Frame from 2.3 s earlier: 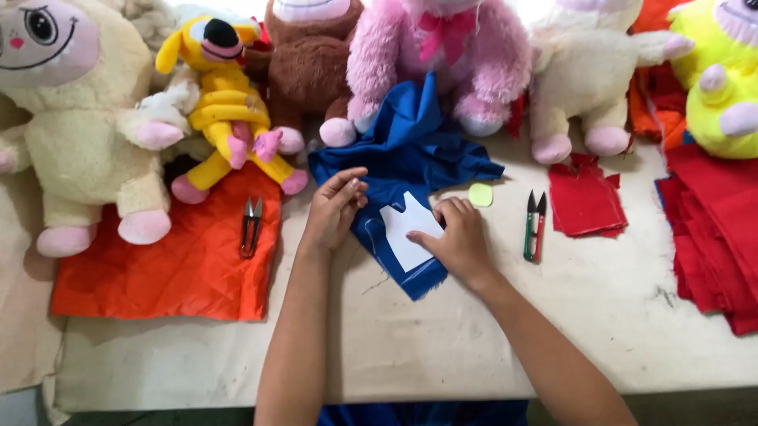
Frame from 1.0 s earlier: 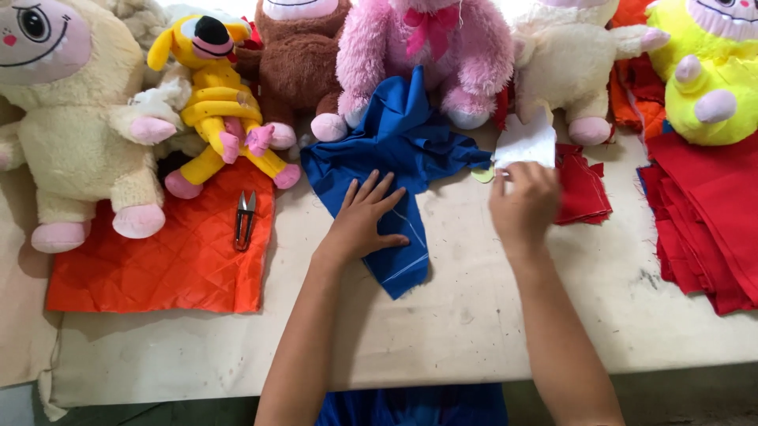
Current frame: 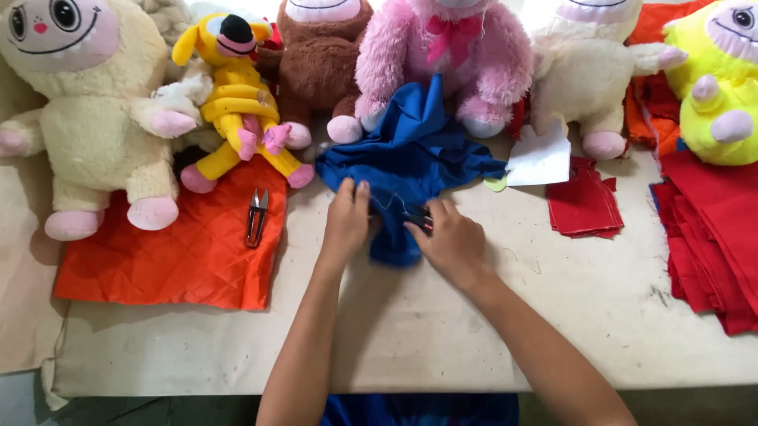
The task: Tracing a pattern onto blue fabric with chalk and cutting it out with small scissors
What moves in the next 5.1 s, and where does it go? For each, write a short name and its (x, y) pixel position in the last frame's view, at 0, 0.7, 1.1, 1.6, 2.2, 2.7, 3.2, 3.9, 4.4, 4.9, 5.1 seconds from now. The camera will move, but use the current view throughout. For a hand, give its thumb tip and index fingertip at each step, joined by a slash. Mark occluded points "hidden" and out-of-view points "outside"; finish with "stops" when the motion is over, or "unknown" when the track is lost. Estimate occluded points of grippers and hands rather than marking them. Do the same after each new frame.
thread snips with green and red handles: (418, 218) (437, 199) (441, 199) (469, 184) (447, 197) (456, 192) (425, 201) (424, 217) (427, 215) stops
left hand: (367, 183)/(366, 193) (396, 200)/(375, 171) (409, 203)/(384, 179) (412, 195)/(405, 180) (395, 192)/(359, 146) (397, 193)/(398, 170) (400, 195)/(376, 156) (411, 201)/(375, 157) (413, 201)/(371, 155) (422, 209)/(383, 159) (421, 209)/(383, 160)
right hand: (410, 226)/(427, 213) (427, 204)/(422, 195) (415, 209)/(416, 205) (443, 176)/(437, 169) (435, 189)/(424, 190) (432, 191)/(428, 176) (419, 204)/(412, 217) (428, 196)/(412, 222) (429, 196)/(416, 222) stops

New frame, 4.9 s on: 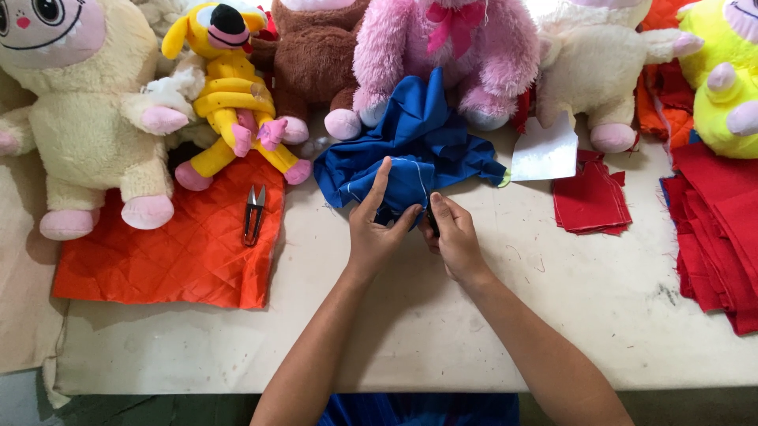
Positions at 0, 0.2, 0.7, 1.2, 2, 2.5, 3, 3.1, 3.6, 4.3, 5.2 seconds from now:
blue fabric: (403, 154) (403, 152) (405, 153) (407, 154) (410, 153) (411, 153) (411, 153) (411, 153) (413, 183) (413, 168) (382, 123)
thread snips with green and red handles: (431, 219) (431, 218) (434, 217) (438, 220) (441, 221) (446, 219) (443, 216) (441, 213) (474, 180) (464, 178) (461, 133)
left hand: (421, 208)/(381, 157) (420, 208)/(380, 157) (429, 212)/(389, 160) (431, 216)/(392, 161) (435, 220)/(398, 164) (440, 225)/(405, 166) (435, 221)/(397, 163) (432, 217)/(391, 158) (428, 296)/(447, 285) (374, 183)/(378, 170) (378, 116)/(300, 81)
right hand: (436, 189)/(422, 220) (433, 191)/(421, 219) (438, 189)/(427, 215) (443, 190)/(431, 214) (445, 186)/(433, 216) (452, 176)/(436, 209) (446, 186)/(434, 214) (446, 185)/(434, 215) (446, 182)/(447, 174) (444, 176)/(440, 179) (460, 143)/(447, 163)

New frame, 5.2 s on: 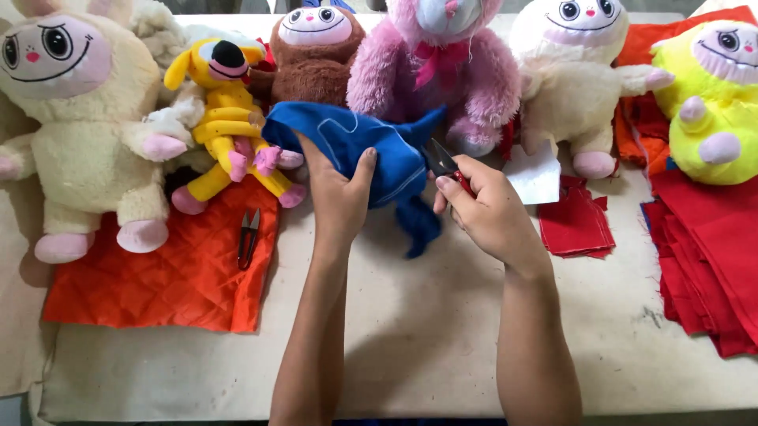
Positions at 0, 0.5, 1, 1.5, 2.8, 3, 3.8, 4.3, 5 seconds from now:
blue fabric: (373, 156) (396, 196) (413, 207) (420, 207) (423, 197) (421, 204) (401, 184) (396, 173) (407, 182)
thread snips with green and red handles: (447, 168) (440, 171) (483, 158) (472, 161) (496, 153) (486, 158) (443, 195) (436, 195) (450, 204)
left hand: (370, 150)/(297, 117) (412, 185)/(370, 136) (400, 182)/(402, 129) (425, 189)/(409, 143) (392, 176)/(421, 155) (421, 179)/(419, 163) (399, 173)/(397, 135) (410, 181)/(384, 119) (424, 202)/(397, 131)
right hand: (446, 177)/(434, 196) (418, 174)/(413, 165) (445, 168)/(460, 153) (435, 175)/(446, 162) (455, 159)/(469, 155) (446, 172)/(457, 165) (457, 197)/(439, 208) (452, 177)/(436, 222) (453, 171)/(433, 215)

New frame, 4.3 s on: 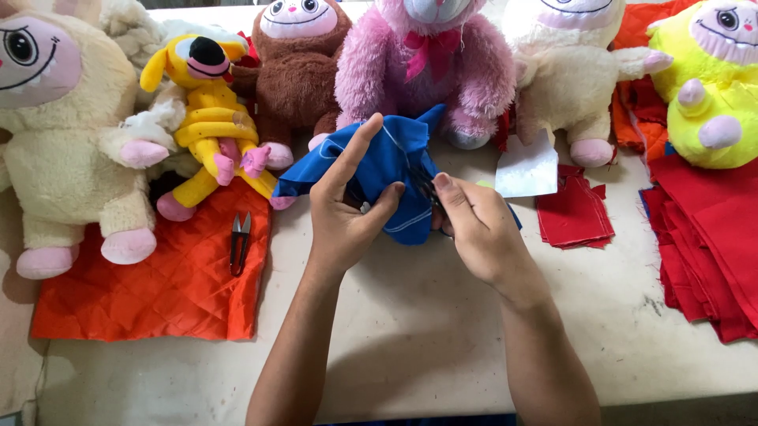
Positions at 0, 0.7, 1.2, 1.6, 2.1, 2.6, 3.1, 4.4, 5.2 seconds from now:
blue fabric: (388, 172) (400, 180) (397, 181) (391, 184) (390, 184) (393, 183) (401, 184) (411, 189) (408, 189)
thread snips with green and red handles: (431, 192) (447, 202) (442, 202) (431, 201) (430, 200) (431, 199) (438, 199) (438, 191) (433, 186)
left hand: (404, 179)/(372, 114) (419, 201)/(388, 127) (415, 201)/(385, 127) (410, 217)/(391, 133) (406, 212)/(387, 130) (409, 208)/(388, 129) (421, 211)/(404, 133) (431, 224)/(418, 138) (423, 225)/(391, 126)

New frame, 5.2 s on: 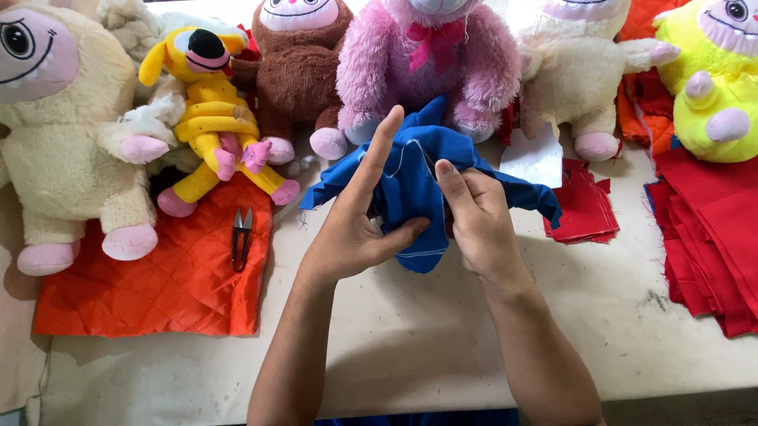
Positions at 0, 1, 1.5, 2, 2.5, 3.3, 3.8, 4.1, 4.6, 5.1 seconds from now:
blue fabric: (412, 183) (412, 185) (422, 188) (425, 198) (406, 185) (390, 181) (394, 187) (395, 188) (394, 184) (418, 184)
thread snips with green and red handles: (437, 181) (434, 179) (605, 161) (520, 148) (483, 173) (441, 190) (434, 195) (433, 196) (459, 201) (491, 164)
left hand: (428, 220)/(396, 119) (423, 223)/(403, 121) (438, 234)/(418, 124) (413, 173)/(431, 150) (381, 168)/(383, 137) (403, 191)/(408, 152) (409, 213)/(408, 148) (410, 216)/(412, 150) (407, 204)/(404, 135) (385, 169)/(393, 125)
right hand: (441, 167)/(448, 207) (442, 164)/(446, 201) (602, 145)/(570, 158) (477, 153)/(486, 148) (442, 179)/(446, 169) (456, 170)/(445, 218) (435, 177)/(441, 223) (433, 176)/(439, 221) (462, 172)/(454, 217) (460, 173)/(463, 175)

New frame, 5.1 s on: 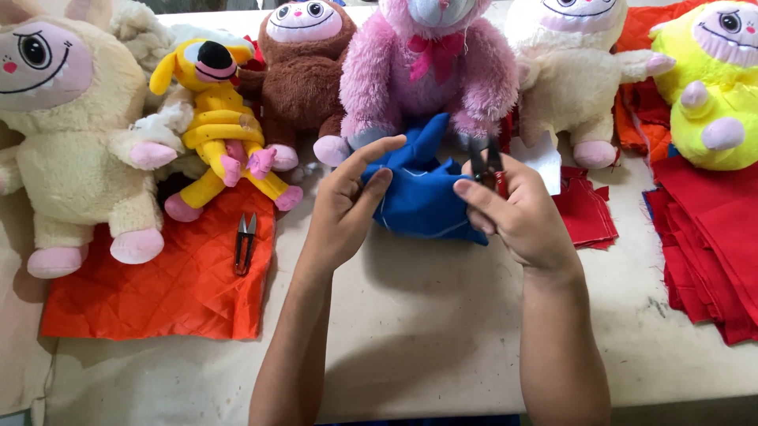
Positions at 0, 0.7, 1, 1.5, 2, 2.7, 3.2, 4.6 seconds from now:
blue fabric: (418, 192) (429, 189) (430, 177) (413, 243) (422, 242) (412, 225) stops
thread snips with green and red handles: (489, 173) (493, 156) (512, 159) (476, 222) (480, 191) (453, 200) (445, 202) (451, 199)
left hand: (387, 177)/(394, 135) (410, 187)/(428, 160) (419, 190)/(414, 142) (418, 294)/(443, 178) (420, 218)/(421, 157) (385, 194)/(380, 155) (391, 195)/(375, 138) (397, 203)/(384, 141)
right hand: (459, 181)/(462, 183) (479, 160)/(466, 164) (468, 160)/(480, 164) (456, 255)/(451, 250) (443, 202)/(445, 192) (469, 184)/(443, 211) (454, 177)/(444, 228) (456, 179)/(452, 226)

